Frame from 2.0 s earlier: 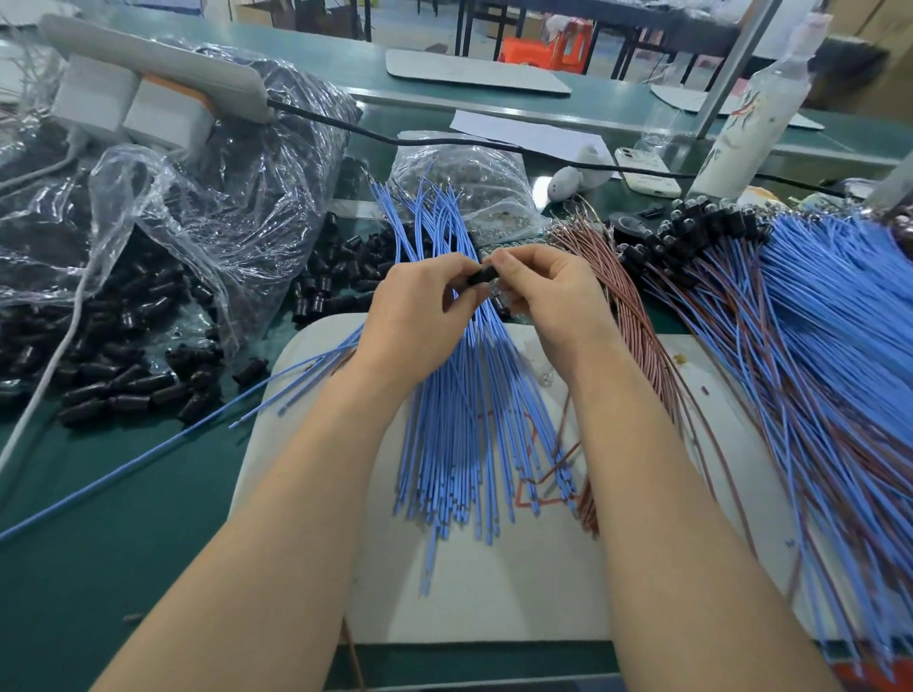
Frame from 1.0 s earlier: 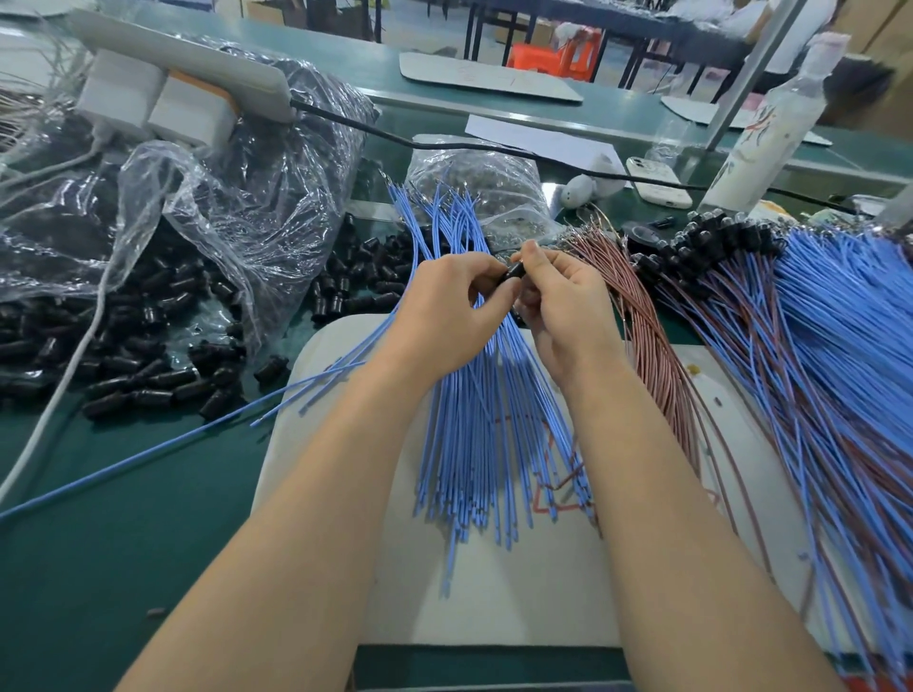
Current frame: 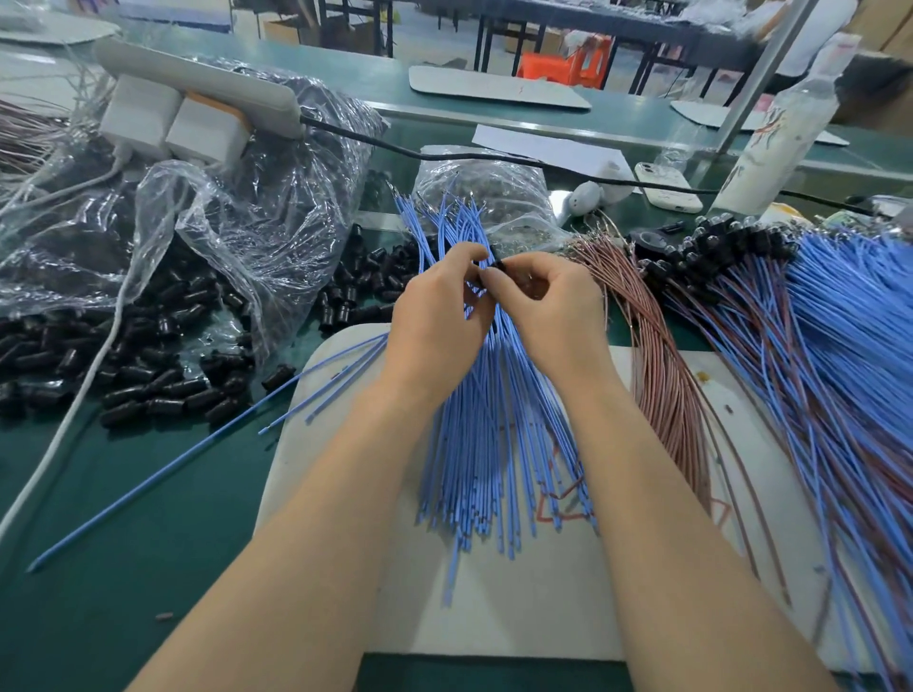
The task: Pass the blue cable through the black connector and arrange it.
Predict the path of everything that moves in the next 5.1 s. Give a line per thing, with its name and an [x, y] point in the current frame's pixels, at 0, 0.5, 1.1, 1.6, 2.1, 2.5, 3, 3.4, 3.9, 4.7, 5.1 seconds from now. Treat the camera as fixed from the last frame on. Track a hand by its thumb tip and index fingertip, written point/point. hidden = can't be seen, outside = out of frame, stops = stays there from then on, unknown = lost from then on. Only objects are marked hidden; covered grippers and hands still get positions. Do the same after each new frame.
black connector: [494, 268] [487, 270] [470, 279] [473, 282] [477, 286] [496, 293] [496, 298] [480, 280] [474, 273] [493, 278] [490, 276]
blue cable: [254, 408] [256, 403] [270, 397] [269, 397] [260, 408] [248, 411] [247, 409] [259, 403] [271, 393] [272, 394] [264, 400]
brown cable: hidden hidden [373, 594] [381, 595] [385, 596] [362, 646] [363, 652] [366, 626] [373, 601] [375, 607] [376, 612]
left hand: [488, 285]/[487, 252] [478, 291]/[477, 294] [466, 291]/[471, 290] [464, 289]/[471, 291] [463, 281]/[463, 288] [489, 299]/[490, 288] [490, 305]/[496, 292] [479, 291]/[483, 275] [469, 286]/[476, 268] [478, 295]/[490, 276] [474, 283]/[474, 291]
right hand: [482, 268]/[486, 269] [475, 272]/[489, 271] [509, 275]/[478, 259] [498, 274]/[481, 264] [500, 272]/[490, 271] [520, 284]/[511, 276] [519, 289]/[511, 283] [559, 311]/[543, 298] [547, 372]/[552, 374] [487, 280]/[493, 275] [486, 272]/[493, 277]

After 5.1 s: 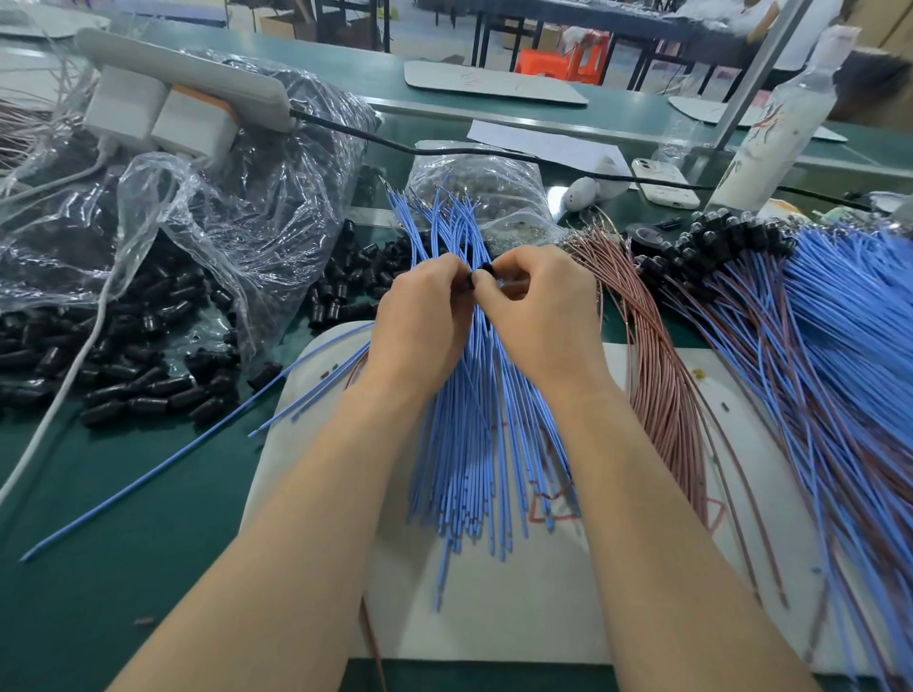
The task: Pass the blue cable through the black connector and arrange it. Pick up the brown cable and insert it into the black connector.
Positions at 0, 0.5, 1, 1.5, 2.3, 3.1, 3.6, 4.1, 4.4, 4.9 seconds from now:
black connector: [482, 271] [467, 266] [464, 266] [482, 275] [487, 283] hidden hidden hidden hidden hidden
blue cable: [251, 398] [261, 389] [268, 384] [258, 394] [238, 408] outside [781, 420] hidden hidden hidden
brown cable: [365, 614] [362, 606] [363, 603] [366, 606] [361, 618] outside [777, 419] hidden hidden hidden
tiny clear bulb: hidden [490, 259] [478, 263] [497, 270] [503, 278] hidden hidden hidden hidden hidden
right hand: [478, 267]/[486, 273] [500, 257]/[489, 243] [492, 259]/[483, 252] [504, 264]/[494, 257] [509, 275]/[508, 275] outside/[909, 82] [824, 363]/[820, 353] [515, 227]/[510, 218] [380, 290]/[367, 281] [397, 257]/[393, 254]

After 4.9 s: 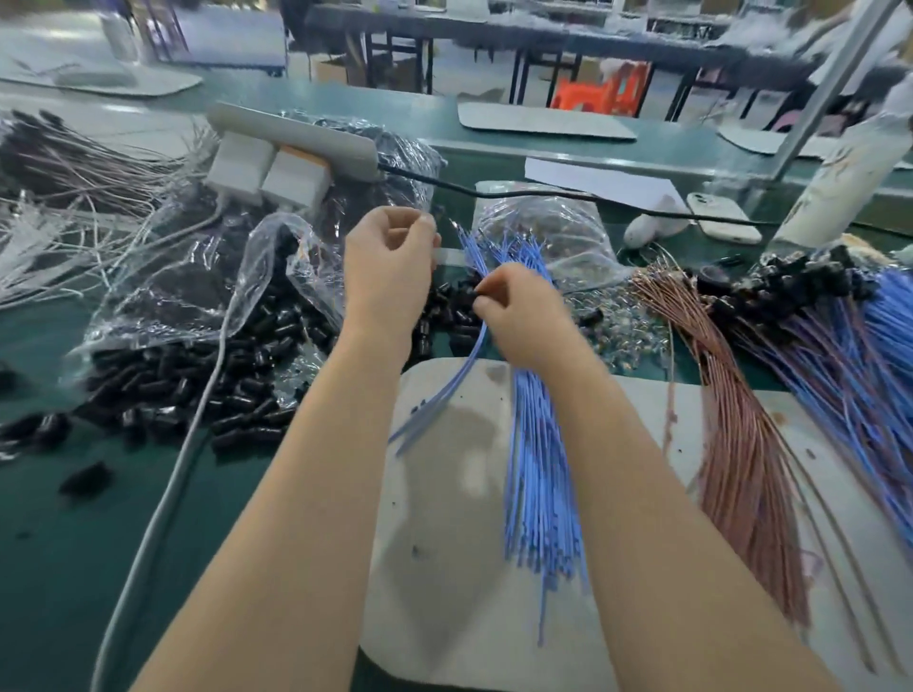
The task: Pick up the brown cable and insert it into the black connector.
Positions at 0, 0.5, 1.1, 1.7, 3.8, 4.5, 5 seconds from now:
black connector: hidden [541, 300] [517, 322] [549, 313] [552, 289] [522, 289] [517, 292]
blue cable: hidden hidden [550, 376] [728, 265] [534, 490] [530, 500] [510, 503]
left hand: [426, 220]/[433, 219] [554, 301]/[535, 306] [534, 320]/[519, 333] [548, 322]/[556, 304] [551, 303]/[559, 307] [528, 297]/[527, 296] [510, 285]/[518, 279]
right hand: [479, 298]/[473, 294] [572, 294]/[581, 309] [557, 326]/[556, 343] [722, 255]/[702, 266] [562, 329]/[547, 341] [530, 338]/[522, 351] [652, 354]/[676, 341]

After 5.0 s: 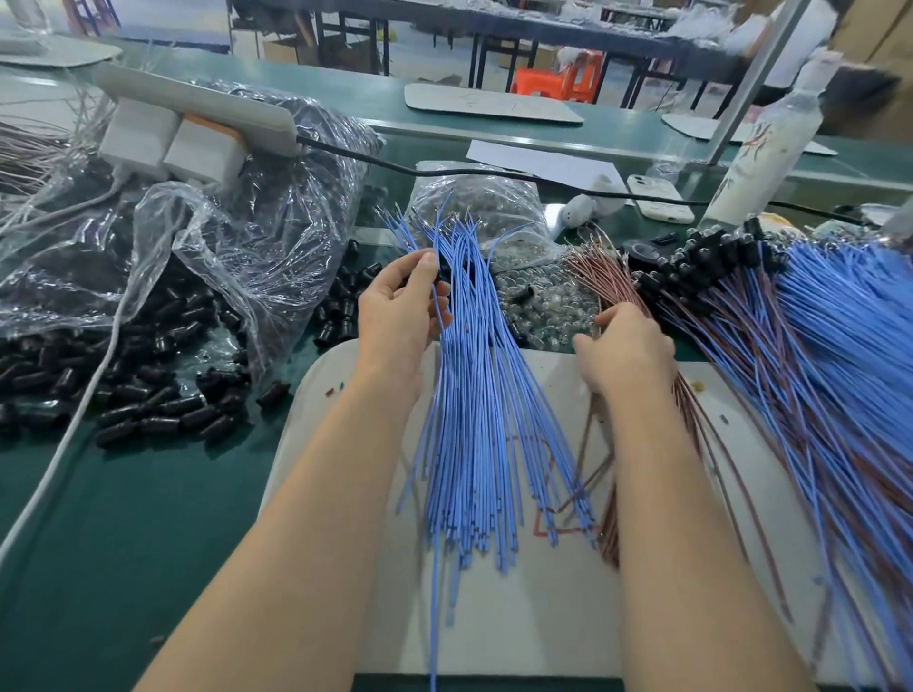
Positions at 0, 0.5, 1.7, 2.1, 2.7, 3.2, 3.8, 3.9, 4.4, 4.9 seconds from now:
black connector: [438, 268] [467, 278] [504, 305] [491, 273] [505, 300] [490, 292] [508, 307] [509, 302] [508, 286] [521, 282]
blue cable: [435, 485] [442, 495] [430, 501] [432, 474] [448, 500] [432, 499] [431, 510] [430, 509] [427, 506] [417, 498]
brown cable: [613, 342] [573, 290] [661, 249] [557, 206] [649, 239] [644, 234] [629, 231] [627, 243] [606, 246] [624, 228]
left hand: [430, 261]/[438, 255] [471, 266]/[477, 281] [509, 296]/[520, 309] [490, 268]/[512, 283] [505, 295]/[526, 309] [494, 300]/[493, 294] [509, 314]/[514, 301] [511, 308]/[513, 297] [510, 293]/[513, 286] [524, 290]/[529, 284]
right hand: [581, 330]/[605, 317] [537, 292]/[519, 278] [644, 256]/[647, 239] [561, 244]/[537, 220] [603, 251]/[600, 240] [617, 239]/[611, 239] [570, 244]/[568, 257] [541, 260]/[539, 278] [539, 255]/[520, 259] [541, 243]/[534, 254]

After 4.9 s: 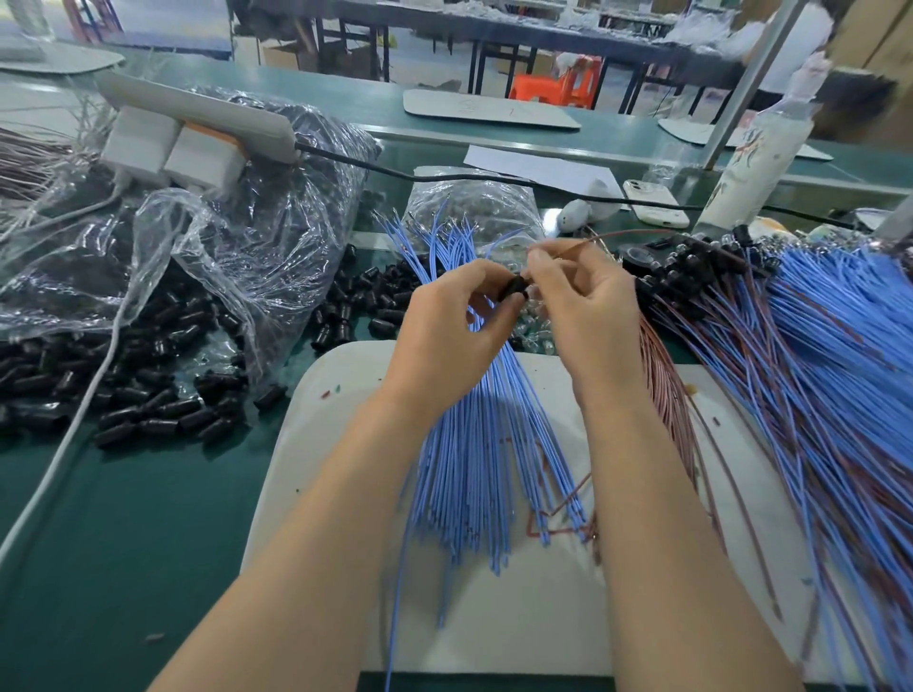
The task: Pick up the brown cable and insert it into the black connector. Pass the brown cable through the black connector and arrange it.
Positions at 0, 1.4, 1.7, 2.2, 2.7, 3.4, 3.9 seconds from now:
black connector: [514, 287] [453, 272] [450, 271] [469, 275] [459, 265] [462, 272] [473, 286]
blue cable: [411, 499] [404, 500] [400, 499] [400, 498] [398, 495] [402, 468] [388, 530]
brown cable: [613, 234] [467, 478] [466, 484] [468, 484] [464, 481] [466, 490] [475, 499]
left hand: [516, 295]/[522, 288] [458, 276]/[464, 279] [459, 272]/[462, 274] [472, 276]/[474, 281] [461, 269]/[462, 267] [462, 283]/[470, 263] [473, 294]/[483, 276]
right hand: [533, 249]/[526, 259] [458, 309]/[471, 319] [448, 356]/[469, 373] [472, 314]/[461, 328] [459, 323]/[458, 338] [585, 301]/[570, 300] [541, 340]/[541, 334]

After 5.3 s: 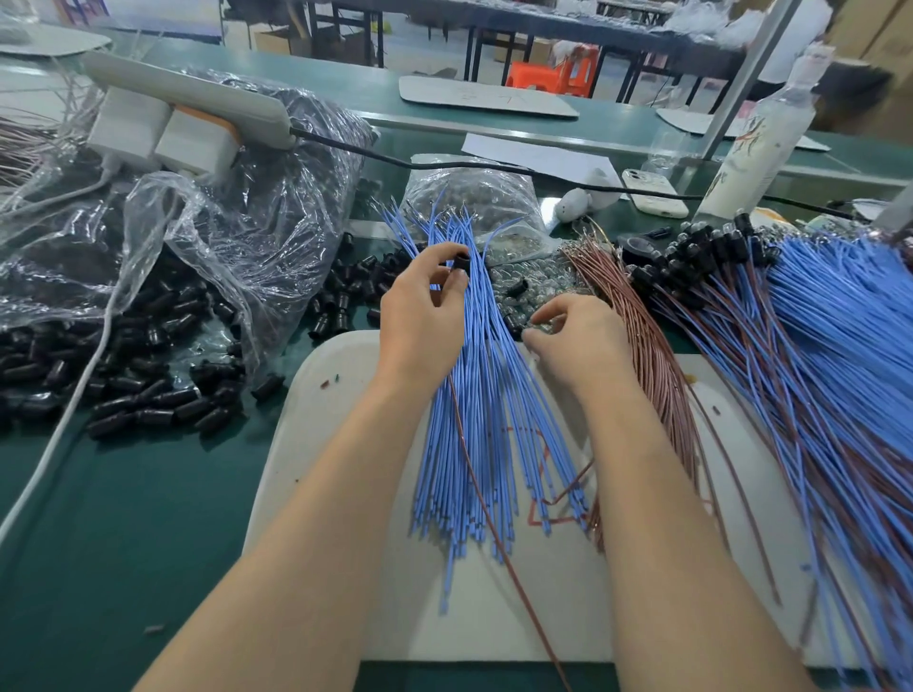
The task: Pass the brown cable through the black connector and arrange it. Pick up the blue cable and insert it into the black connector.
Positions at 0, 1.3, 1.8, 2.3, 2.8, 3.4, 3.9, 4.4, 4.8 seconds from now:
black connector: [461, 261] [469, 256] [478, 259] [488, 263] [480, 266] [462, 258] [462, 263] [474, 274] [491, 293]
brown cable: [474, 485] [418, 491] [421, 490] [417, 493] [403, 511] [405, 500] [404, 495] [390, 549] [365, 577]
tiny clear bulb: hidden hidden hidden hidden hidden [498, 248] [478, 261] [490, 268] [508, 290]
left hand: [456, 269]/[471, 247] [464, 262]/[470, 251] [475, 272]/[477, 253] [479, 275]/[487, 259] [474, 285]/[483, 293] [467, 266]/[477, 264] [463, 267]/[471, 263] [461, 276]/[473, 267] [486, 301]/[497, 287]
right hand: [523, 326]/[527, 319] [544, 322]/[537, 312] [548, 289]/[539, 288] [494, 273]/[486, 257] [475, 269]/[484, 270] [496, 256]/[501, 236] [495, 263]/[480, 244] [502, 263]/[489, 247] [513, 287]/[503, 272]

